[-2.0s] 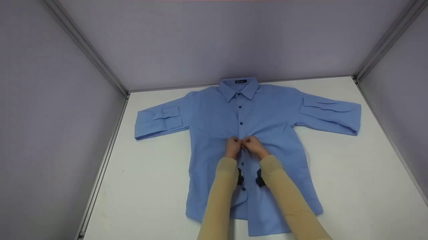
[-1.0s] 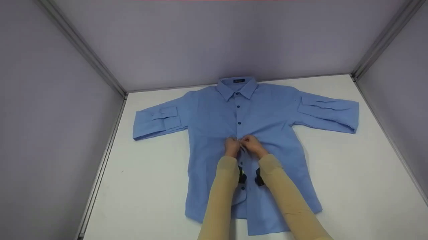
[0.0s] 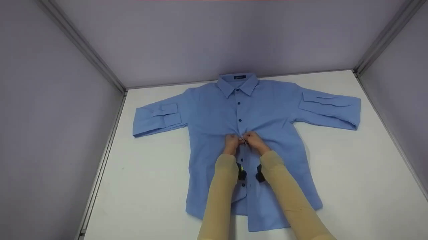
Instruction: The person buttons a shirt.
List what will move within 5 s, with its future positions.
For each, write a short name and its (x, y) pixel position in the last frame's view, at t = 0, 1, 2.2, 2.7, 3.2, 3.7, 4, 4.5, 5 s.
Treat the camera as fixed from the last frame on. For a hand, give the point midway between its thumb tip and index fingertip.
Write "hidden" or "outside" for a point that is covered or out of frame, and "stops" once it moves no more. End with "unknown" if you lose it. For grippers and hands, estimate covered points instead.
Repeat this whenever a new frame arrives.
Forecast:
left hand: (236, 139) (237, 139) (235, 140) (224, 141) (224, 143) (233, 165) (243, 164) (245, 164) (241, 158)
right hand: (246, 138) (245, 137) (247, 136) (260, 139) (261, 138) (250, 158) (248, 164) (249, 165) (246, 162)

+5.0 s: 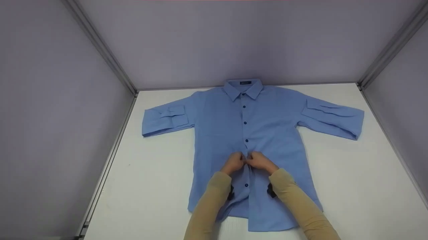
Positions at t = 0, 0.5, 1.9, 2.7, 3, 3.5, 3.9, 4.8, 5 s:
left hand: (244, 160) (242, 161) (243, 159) (245, 158) (249, 157) (243, 159) (246, 157) (248, 186) (250, 187)
right hand: (248, 160) (248, 160) (251, 159) (248, 160) (248, 161) (249, 160) (250, 159) (254, 180) (255, 184)

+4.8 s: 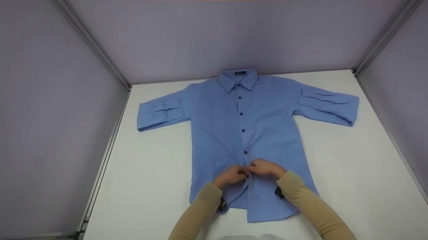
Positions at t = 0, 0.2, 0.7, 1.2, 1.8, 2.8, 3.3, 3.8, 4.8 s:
left hand: (245, 176) (247, 177) (247, 176) (246, 176) (242, 176) (240, 167) (238, 167) (243, 170) (242, 169)

